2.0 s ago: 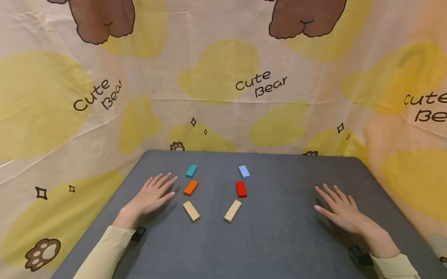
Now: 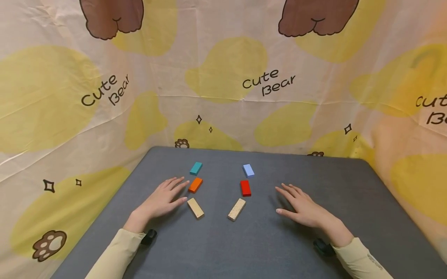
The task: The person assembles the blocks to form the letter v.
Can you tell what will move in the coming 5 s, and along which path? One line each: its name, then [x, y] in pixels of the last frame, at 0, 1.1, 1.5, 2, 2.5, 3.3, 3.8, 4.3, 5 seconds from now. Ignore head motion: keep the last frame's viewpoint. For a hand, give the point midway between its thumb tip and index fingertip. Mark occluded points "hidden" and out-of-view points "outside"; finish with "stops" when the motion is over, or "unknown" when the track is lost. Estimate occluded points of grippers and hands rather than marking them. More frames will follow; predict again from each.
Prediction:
left hand: [184, 191] [190, 196] [192, 197] [194, 201] [193, 203] [193, 203] [192, 203] [193, 203] [196, 205]
right hand: [274, 200] [260, 202] [253, 203] [248, 204] [244, 205] [239, 206] [236, 206] [234, 208] [233, 209]

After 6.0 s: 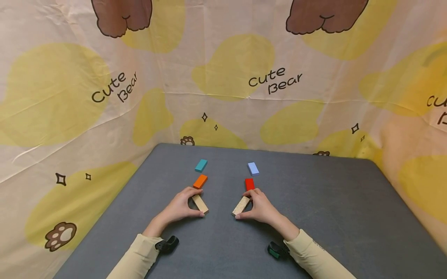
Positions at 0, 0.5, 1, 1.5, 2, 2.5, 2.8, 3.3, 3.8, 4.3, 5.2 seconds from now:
plain wooden block: [200, 204] [200, 204] [200, 204] [199, 204] [199, 204] [199, 204] [201, 205] [204, 207] [206, 209] [208, 212] [208, 214]
left hand: [201, 203] [201, 203] [200, 203] [198, 203] [198, 202] [199, 203] [199, 204] [202, 206] [205, 207] [207, 210] [209, 214]

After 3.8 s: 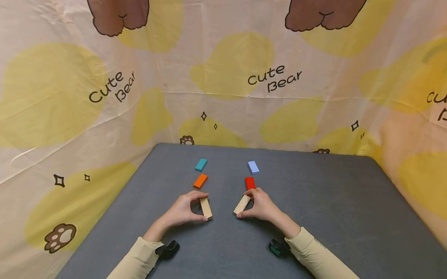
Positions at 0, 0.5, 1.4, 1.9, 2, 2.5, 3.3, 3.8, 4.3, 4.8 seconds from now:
left hand: [205, 207] [208, 210] [209, 213] [209, 214] [209, 215] [209, 216] [206, 210] stops

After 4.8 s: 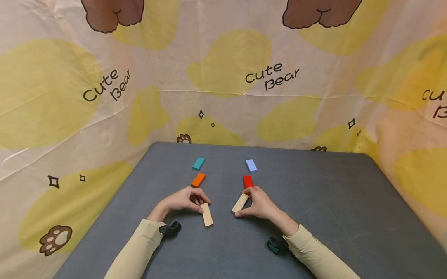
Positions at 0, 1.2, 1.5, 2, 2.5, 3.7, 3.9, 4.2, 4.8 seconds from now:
plain wooden block: [240, 203] [240, 203] [241, 203] [240, 203] [240, 202] [233, 207] [232, 207] [230, 209] [227, 212]
right hand: [237, 204] [237, 205] [238, 205] [238, 204] [237, 204] [230, 209] [229, 209] [227, 210] [224, 213]

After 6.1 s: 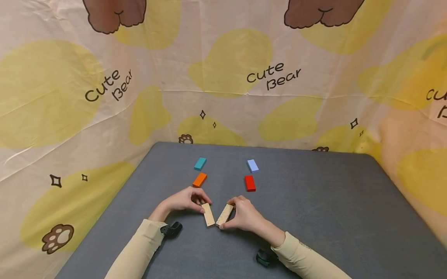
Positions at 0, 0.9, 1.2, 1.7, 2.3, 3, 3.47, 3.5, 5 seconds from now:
right hand: [221, 216] [220, 217] [220, 218] [221, 218] [223, 215] [229, 207] [233, 202] [234, 202] [249, 185]

